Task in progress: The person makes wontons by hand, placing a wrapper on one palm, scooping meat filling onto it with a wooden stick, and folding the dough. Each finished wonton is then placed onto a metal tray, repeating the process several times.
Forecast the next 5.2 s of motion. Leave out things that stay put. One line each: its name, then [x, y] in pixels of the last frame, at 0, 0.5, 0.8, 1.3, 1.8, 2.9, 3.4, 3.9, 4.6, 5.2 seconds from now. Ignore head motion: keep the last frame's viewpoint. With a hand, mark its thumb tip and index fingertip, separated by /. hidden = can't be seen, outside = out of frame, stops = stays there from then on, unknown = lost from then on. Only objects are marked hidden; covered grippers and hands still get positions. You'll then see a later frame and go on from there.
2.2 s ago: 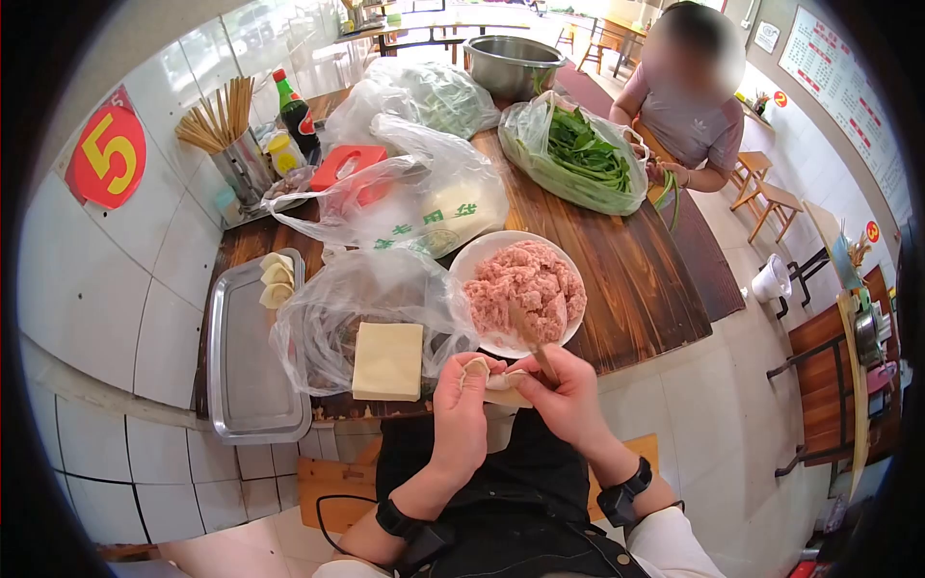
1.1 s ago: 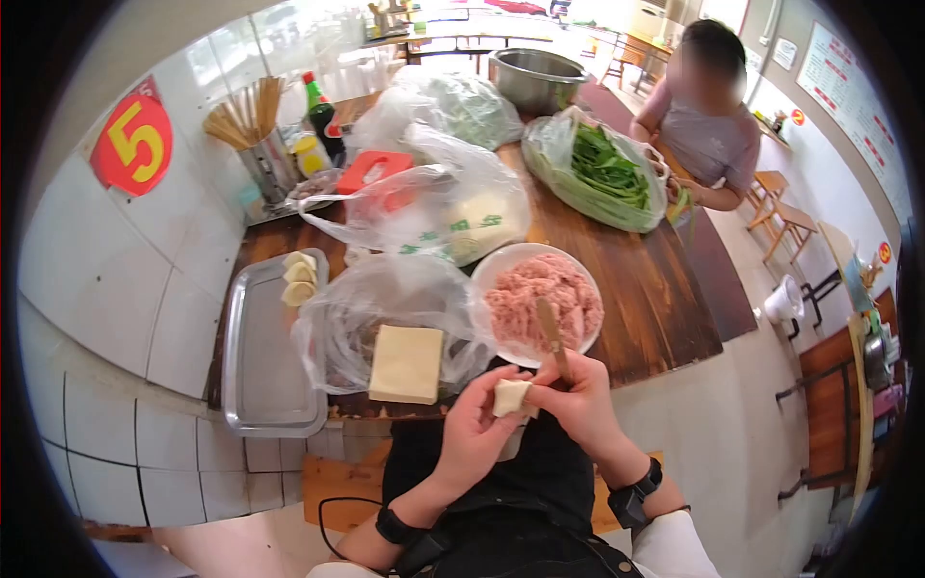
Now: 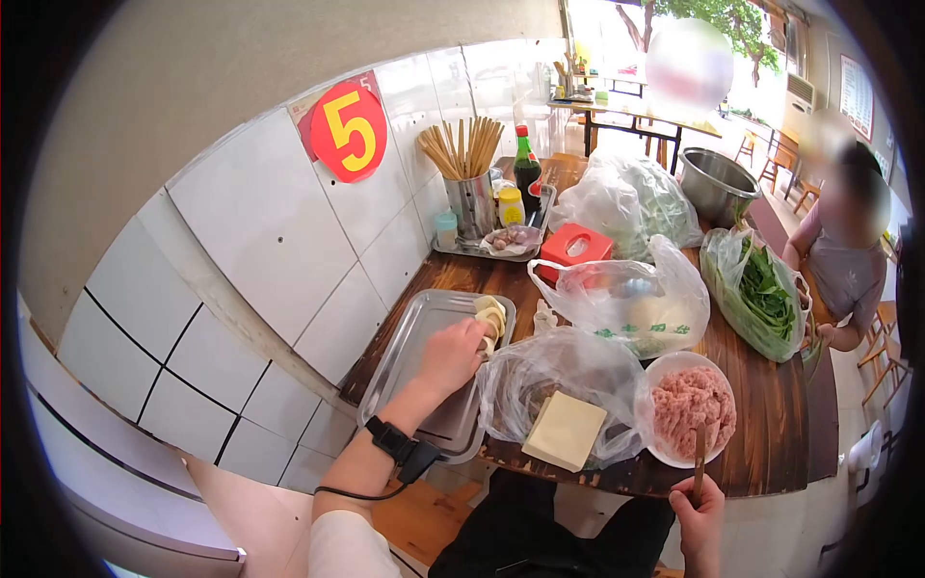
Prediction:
wooden filling stick: [699, 461] [695, 457] [690, 460] [716, 459] [711, 460] [688, 459] [683, 491] [725, 456] [681, 472] [674, 469]
wonton wrapper / wonton: hidden hidden [578, 429] [576, 426] [630, 508] hidden [641, 480] [663, 480] [645, 474] [646, 472]
left hand: [480, 352]/[485, 333] [540, 424]/[539, 395] [576, 455]/[574, 445] [568, 410]/[564, 413] [623, 480]/[641, 480] unknown
right hand: [673, 495]/[679, 492] [712, 486]/[713, 480] [719, 486]/[715, 483] [732, 485]/[732, 485] [728, 478]/[726, 478] [711, 480]/[710, 475] [711, 513]/[708, 505] [694, 482]/[690, 479] [693, 494]/[704, 476] [643, 498]/[654, 492]

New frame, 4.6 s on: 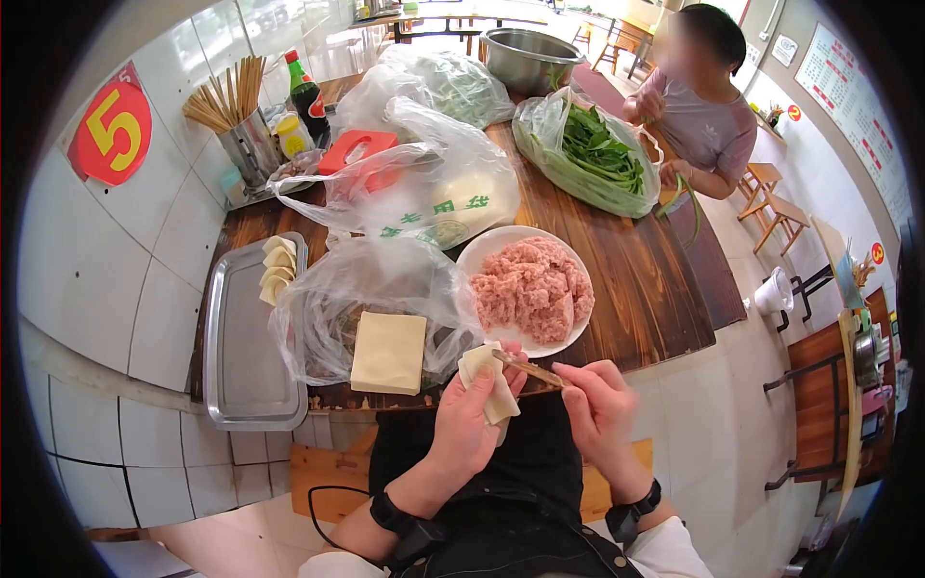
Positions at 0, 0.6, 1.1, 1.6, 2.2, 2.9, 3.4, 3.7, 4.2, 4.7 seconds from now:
wooden filling stick: [529, 368] [526, 364] [550, 345] [475, 359] [512, 338] [551, 356] [547, 359] [554, 343] [555, 315] [573, 322]
wonton wrapper / wonton: [488, 380] [492, 376] [498, 380] [499, 377] [477, 393] [273, 311] [271, 298] [270, 306] stops
wonton wrapper / wonton: hidden hidden hidden hidden hidden hidden hidden hidden [392, 351] [357, 329]
left hand: [487, 366]/[502, 343] [489, 363]/[501, 341] [485, 362]/[499, 364] [503, 375]/[509, 357] [484, 393]/[483, 360] [272, 312]/[271, 296] [269, 307]/[272, 285] [284, 351]/[261, 325] [397, 368]/[390, 365] [326, 315]/[353, 302]
right hand: [557, 391]/[562, 367] [500, 407]/[513, 395] [531, 372]/[531, 364] [522, 372]/[526, 363] [496, 392]/[505, 379] [536, 397]/[542, 393] [534, 394]/[540, 392] [584, 371]/[583, 366] [591, 343]/[586, 337] [591, 352]/[589, 352]

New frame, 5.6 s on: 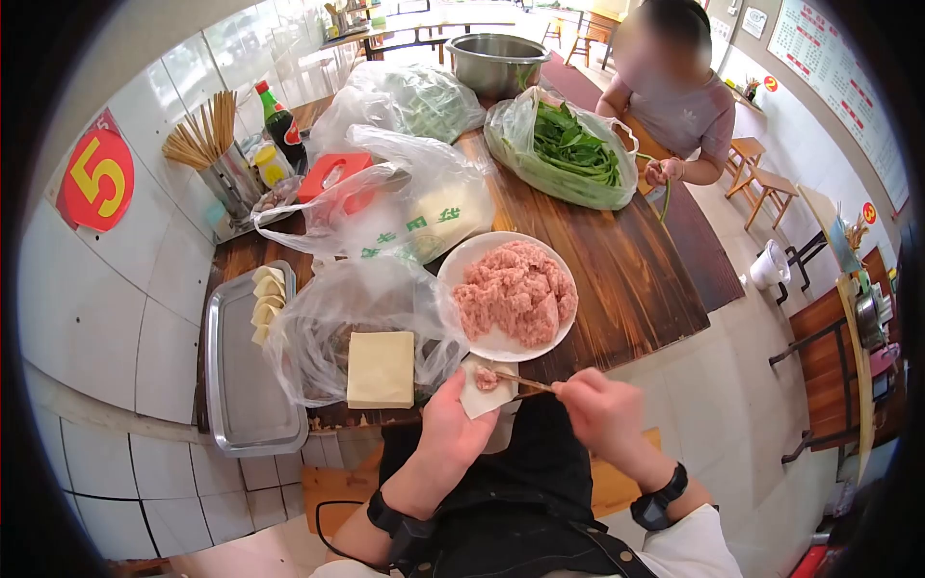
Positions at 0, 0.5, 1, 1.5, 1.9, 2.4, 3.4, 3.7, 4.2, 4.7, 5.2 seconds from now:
wooden filling stick: [525, 381] [541, 352] [482, 396] [501, 389] [537, 357] [514, 376] [521, 357] [458, 382] [463, 386] [519, 346] [531, 360]
wonton wrapper / wonton: [487, 386] [496, 400] [485, 390] [473, 404] [476, 406] [479, 396] [489, 391] [490, 395] [482, 394] [298, 388] [272, 353]
left hand: [458, 368]/[483, 356] [468, 389]/[495, 371] [468, 381]/[488, 357] [468, 388]/[482, 364] [476, 390]/[490, 369] [478, 379]/[490, 359] [480, 378]/[489, 377] [494, 391]/[496, 378] [487, 399]/[482, 363] [305, 401]/[293, 359] [267, 360]/[261, 342]
right hand: [570, 396]/[562, 391] [557, 390]/[555, 382] [501, 411]/[502, 397] [540, 399]/[542, 383] [562, 372]/[571, 367] [552, 386]/[566, 382] [517, 383]/[516, 377] [509, 392]/[517, 383] [503, 387]/[510, 384] [517, 397]/[525, 390] [527, 403]/[535, 400]

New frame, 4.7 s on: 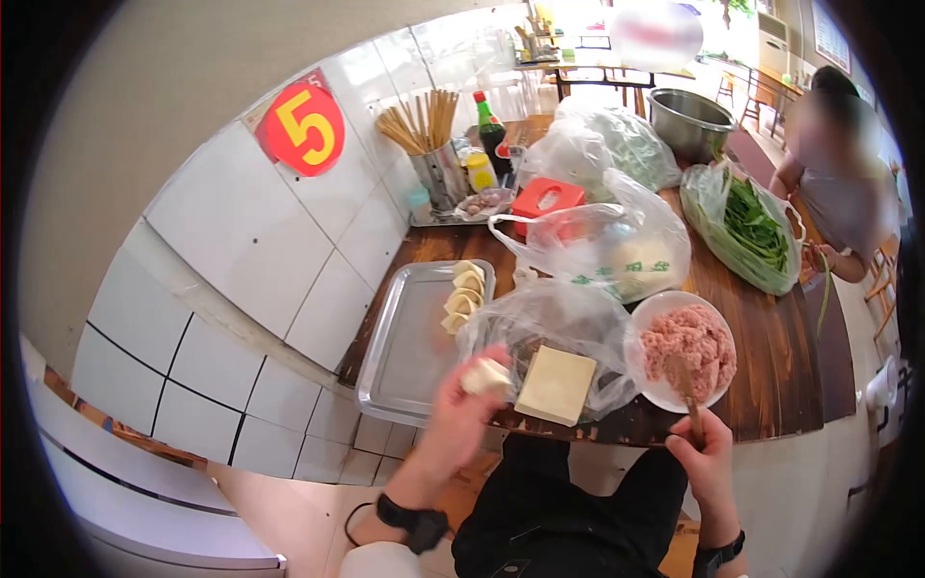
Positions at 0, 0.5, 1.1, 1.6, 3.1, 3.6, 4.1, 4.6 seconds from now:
wooden filling stick: [687, 396] [690, 411] [686, 416] [696, 397] [693, 383] [711, 397] [681, 391] [681, 392]
wonton wrapper / wonton: [486, 377] [456, 339] stops
wonton wrapper / wonton: hidden hidden hidden [566, 380] [547, 350] [630, 452] [631, 461] [623, 460]
left hand: [496, 390]/[497, 351] [452, 344]/[454, 326] [539, 387]/[538, 353] [580, 423]/[581, 401] [516, 331]/[540, 331] [615, 427]/[634, 424] [619, 446]/[639, 442] [611, 446]/[629, 440]
right hand: [670, 440]/[678, 435] [672, 448]/[680, 447] [670, 451]/[677, 451] [717, 427]/[721, 418] [723, 399]/[723, 397] [729, 408]/[727, 401] [713, 408]/[716, 411] [714, 409]/[718, 415]

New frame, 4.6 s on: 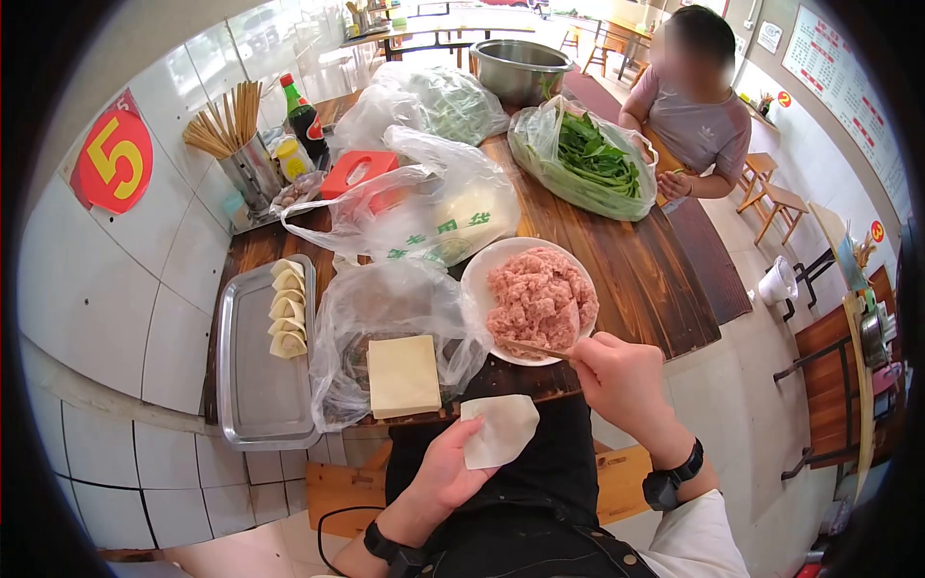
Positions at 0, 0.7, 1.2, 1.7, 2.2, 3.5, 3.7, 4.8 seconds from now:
wooden filling stick: [535, 348] [531, 353] [542, 351] [574, 354] [568, 351] [566, 389] [561, 367] [579, 401]
wonton wrapper / wonton: [499, 429] [499, 431] [503, 427] [513, 399] [517, 392] [515, 391] [517, 390] hidden
left hand: [479, 419]/[498, 407] [479, 420]/[499, 408] [484, 416]/[505, 401] [492, 386]/[515, 375] [492, 372]/[516, 359] stops
right hand: [580, 358]/[587, 362] [571, 359]/[576, 362] [587, 365]/[587, 362] [610, 364]/[611, 367] [606, 357]/[613, 361] [614, 403]/[607, 397] [600, 383]/[597, 378] [614, 413]/[613, 411]

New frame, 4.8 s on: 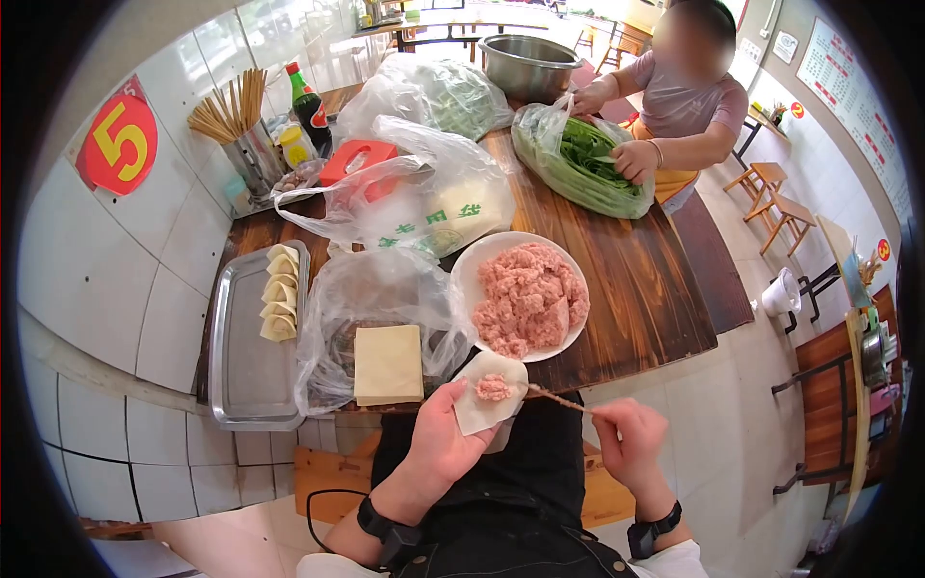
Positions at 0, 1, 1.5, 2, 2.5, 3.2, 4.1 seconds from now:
wooden filling stick: [561, 400] [465, 411] [529, 372] [555, 355] [520, 368] [515, 368] [476, 374]
wonton wrapper / wonton: hidden [484, 381] [487, 395] [482, 391] [495, 387] stops
right hand: [597, 416]/[595, 414] [495, 421]/[497, 397] [560, 386]/[571, 377] [576, 372]/[587, 368] [529, 399]/[530, 395] [528, 389]/[524, 384] [525, 379]/[531, 370]

